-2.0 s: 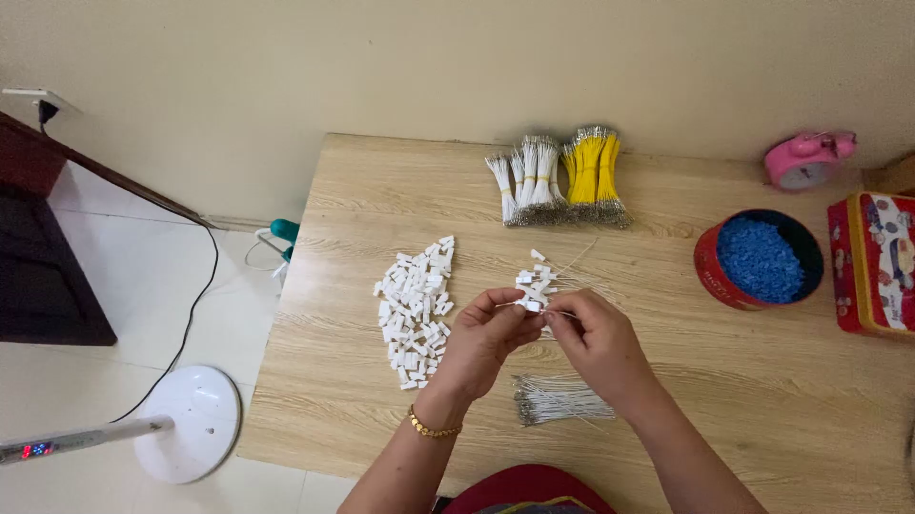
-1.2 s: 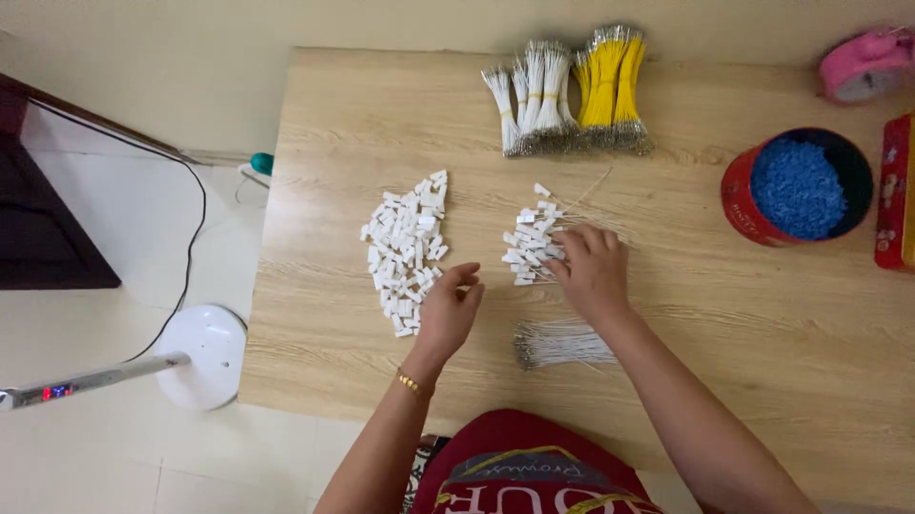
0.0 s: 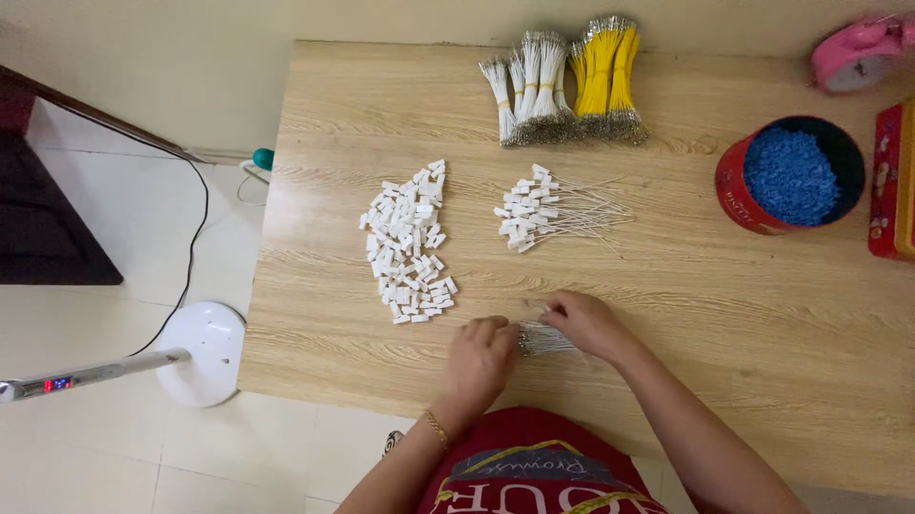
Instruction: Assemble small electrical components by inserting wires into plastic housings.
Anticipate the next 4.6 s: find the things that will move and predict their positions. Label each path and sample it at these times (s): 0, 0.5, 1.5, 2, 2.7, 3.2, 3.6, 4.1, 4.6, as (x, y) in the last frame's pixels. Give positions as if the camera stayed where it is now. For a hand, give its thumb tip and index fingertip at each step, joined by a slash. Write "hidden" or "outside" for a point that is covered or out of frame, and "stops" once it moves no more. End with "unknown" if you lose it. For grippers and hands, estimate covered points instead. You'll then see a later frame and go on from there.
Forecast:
small bunch of white wires: (540, 307) (555, 287) (553, 291) (562, 282) (564, 279) (567, 281) (567, 285) (554, 279) (543, 295)
white plastic housing: hidden hidden hidden hidden (528, 279) (514, 275) (517, 281) (513, 277) (513, 293)
left hand: (513, 344)/(517, 332) (535, 350)/(542, 325) (476, 302)/(459, 283) (510, 294)/(519, 272) (517, 285)/(528, 271) (508, 290)/(515, 263) (514, 292)/(520, 269) (512, 285)/(518, 265) (515, 300)/(520, 283)
right hand: (545, 323)/(554, 321) (567, 298)/(555, 298) (541, 306)/(543, 307) (540, 299)/(542, 293) (538, 294)/(538, 289) (545, 291)/(541, 295) (545, 300)/(548, 303) (545, 292)/(539, 298) (535, 304)/(535, 308)

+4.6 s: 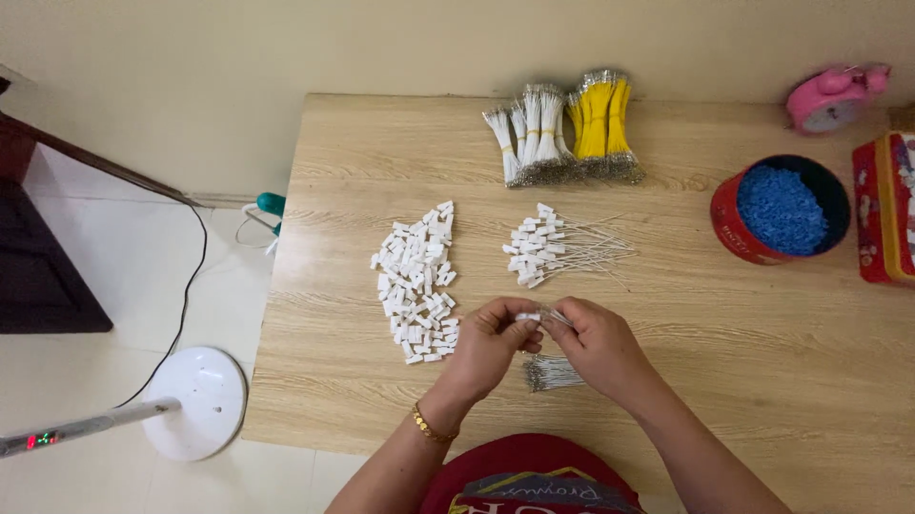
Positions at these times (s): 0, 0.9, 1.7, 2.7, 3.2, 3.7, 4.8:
small bunch of white wires: (559, 317) (575, 285) (575, 304) (564, 296) (552, 302) (556, 289) (580, 294)
white plastic housing: (528, 317) (526, 291) hidden hidden hidden hidden hidden
left hand: (530, 323)/(534, 307) (451, 282)/(452, 284) (505, 277)/(509, 267) (517, 286)/(524, 265) (527, 292)/(531, 279) (451, 274)/(451, 270) (533, 293)/(541, 292)
right hand: (551, 327)/(551, 330) (566, 293)/(563, 289) (552, 307)/(549, 298) (553, 306)/(551, 303) (549, 308)/(552, 308) (569, 296)/(559, 289) (553, 306)/(552, 292)

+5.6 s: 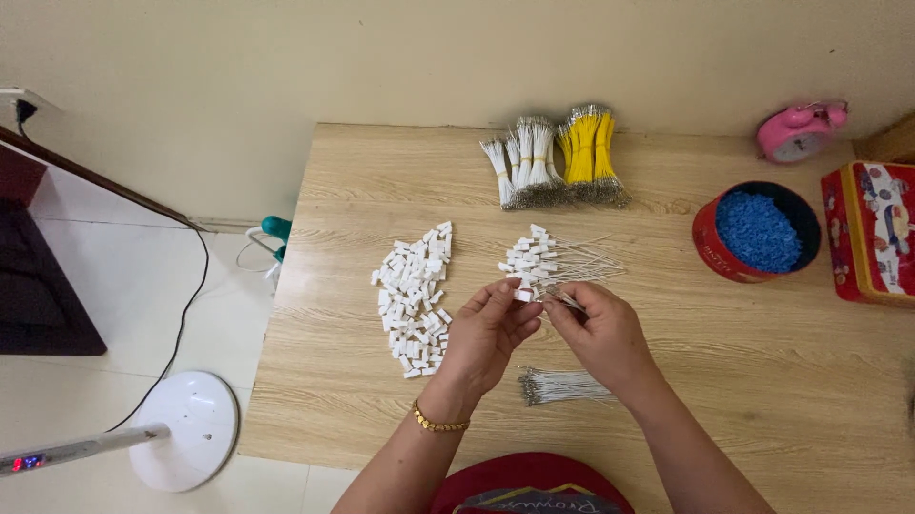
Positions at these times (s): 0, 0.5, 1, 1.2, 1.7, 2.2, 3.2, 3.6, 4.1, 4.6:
small bunch of white wires: (569, 303) (563, 300) (547, 315) (545, 309) (553, 286) (562, 299) (566, 301) (560, 297) (543, 315) (550, 296)
white plastic housing: (523, 296) (530, 301) (527, 316) (524, 309) (525, 306) hidden hidden hidden hidden hidden
left hand: (503, 284)/(515, 283) (509, 292)/(516, 294) (511, 308)/(513, 315) (509, 299)/(510, 305) (447, 293)/(441, 297) (525, 298)/(529, 289) (513, 288)/(520, 289) (511, 287)/(518, 290) (521, 310)/(517, 316) (464, 343)/(457, 321)
right hand: (547, 307)/(546, 304) (555, 307)/(551, 310) (539, 321)/(544, 329) (537, 314)/(539, 319) (557, 292)/(551, 289) (547, 310)/(548, 311) (551, 311)/(550, 302) (545, 305)/(543, 297) (544, 323)/(546, 327) (555, 306)/(548, 303)

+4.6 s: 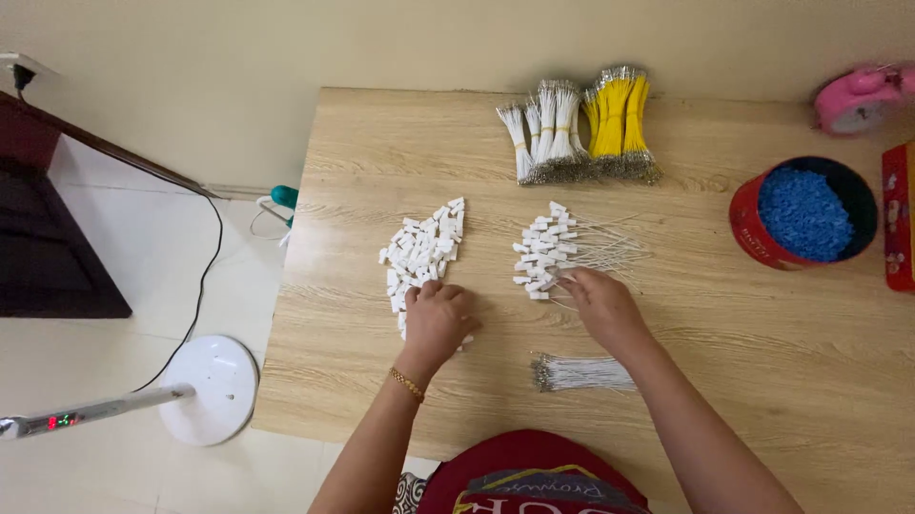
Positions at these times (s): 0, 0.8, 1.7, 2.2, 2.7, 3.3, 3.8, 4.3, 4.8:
small bunch of white wires: (568, 278) (579, 297) (580, 291) (588, 289) (582, 290) (568, 295) (552, 298) (574, 274) (570, 294)
white plastic housing: hidden hidden hidden (544, 278) (535, 279) (539, 287) (535, 294) (536, 305) hidden
left hand: (476, 323)/(470, 301) (476, 304)/(476, 291) (534, 283)/(541, 279) (526, 276)/(540, 265) (515, 264)/(529, 272) (522, 270)/(524, 287) (522, 281)/(523, 294) (460, 289)/(461, 290) (536, 289)/(544, 275)
right hand: (572, 289)/(564, 286) (572, 306)/(567, 300) (564, 304)/(558, 297) (565, 299)/(562, 292) (564, 300)/(567, 295) (562, 305)/(560, 304) (550, 304)/(549, 307) (573, 287)/(575, 272) (559, 303)/(556, 296)

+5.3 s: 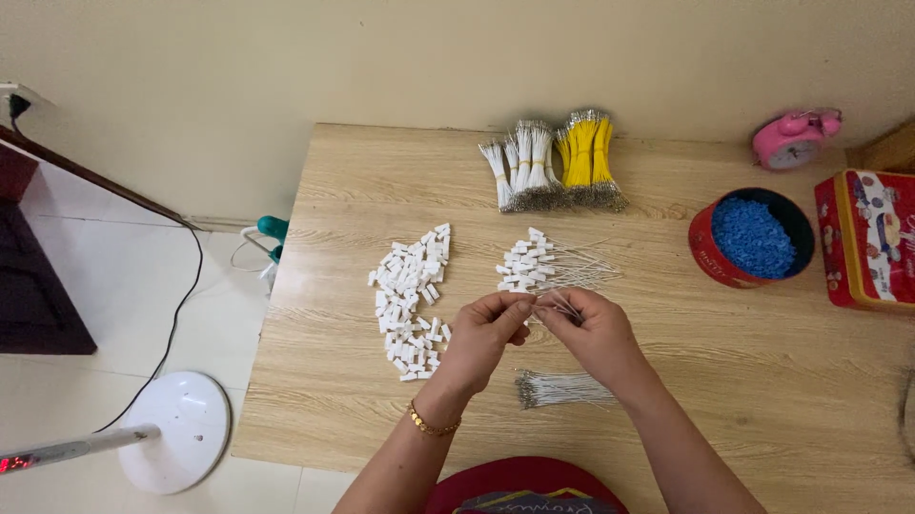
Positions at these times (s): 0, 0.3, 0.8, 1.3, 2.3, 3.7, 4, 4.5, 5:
small bunch of white wires: (565, 308) (566, 305) (563, 304) (572, 301) (555, 307) (545, 303) (544, 298) (552, 306) (562, 306)
left hand: (527, 304)/(532, 300) (516, 308)/(523, 287) (515, 305)/(524, 295) (506, 297)/(517, 289) (515, 304)/(524, 298) (476, 317)/(467, 311) (512, 300)/(518, 285) (521, 296)/(523, 293) (524, 294)/(529, 295)
right hand: (543, 318)/(540, 305) (547, 313)/(545, 307) (551, 313)/(547, 313) (561, 312)/(554, 310) (554, 313)/(550, 313) (537, 315)/(535, 307) (539, 304)/(531, 305) (539, 312)/(530, 304) (547, 308)/(542, 306)

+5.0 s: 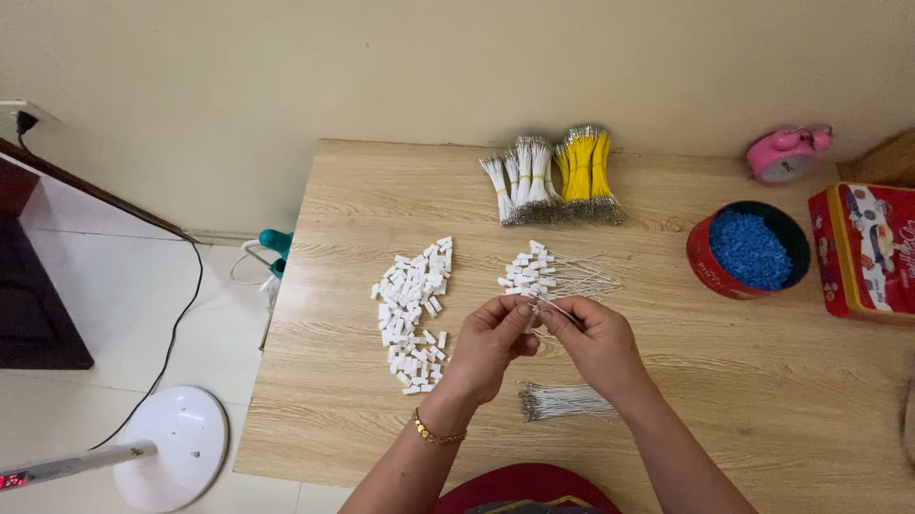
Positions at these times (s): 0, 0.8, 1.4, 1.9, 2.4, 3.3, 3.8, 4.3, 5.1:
small bunch of white wires: (563, 314) (560, 317) (567, 309) (548, 312) (541, 311) (551, 319) (543, 317) (558, 322) (561, 313)
left hand: (526, 303)/(531, 304) (506, 301)/(512, 285) (509, 302)/(515, 286) (510, 309)/(513, 295) (458, 335)/(453, 319) (467, 355)/(463, 353) (475, 348)/(471, 340) (496, 298)/(505, 289) (499, 301)/(503, 301)

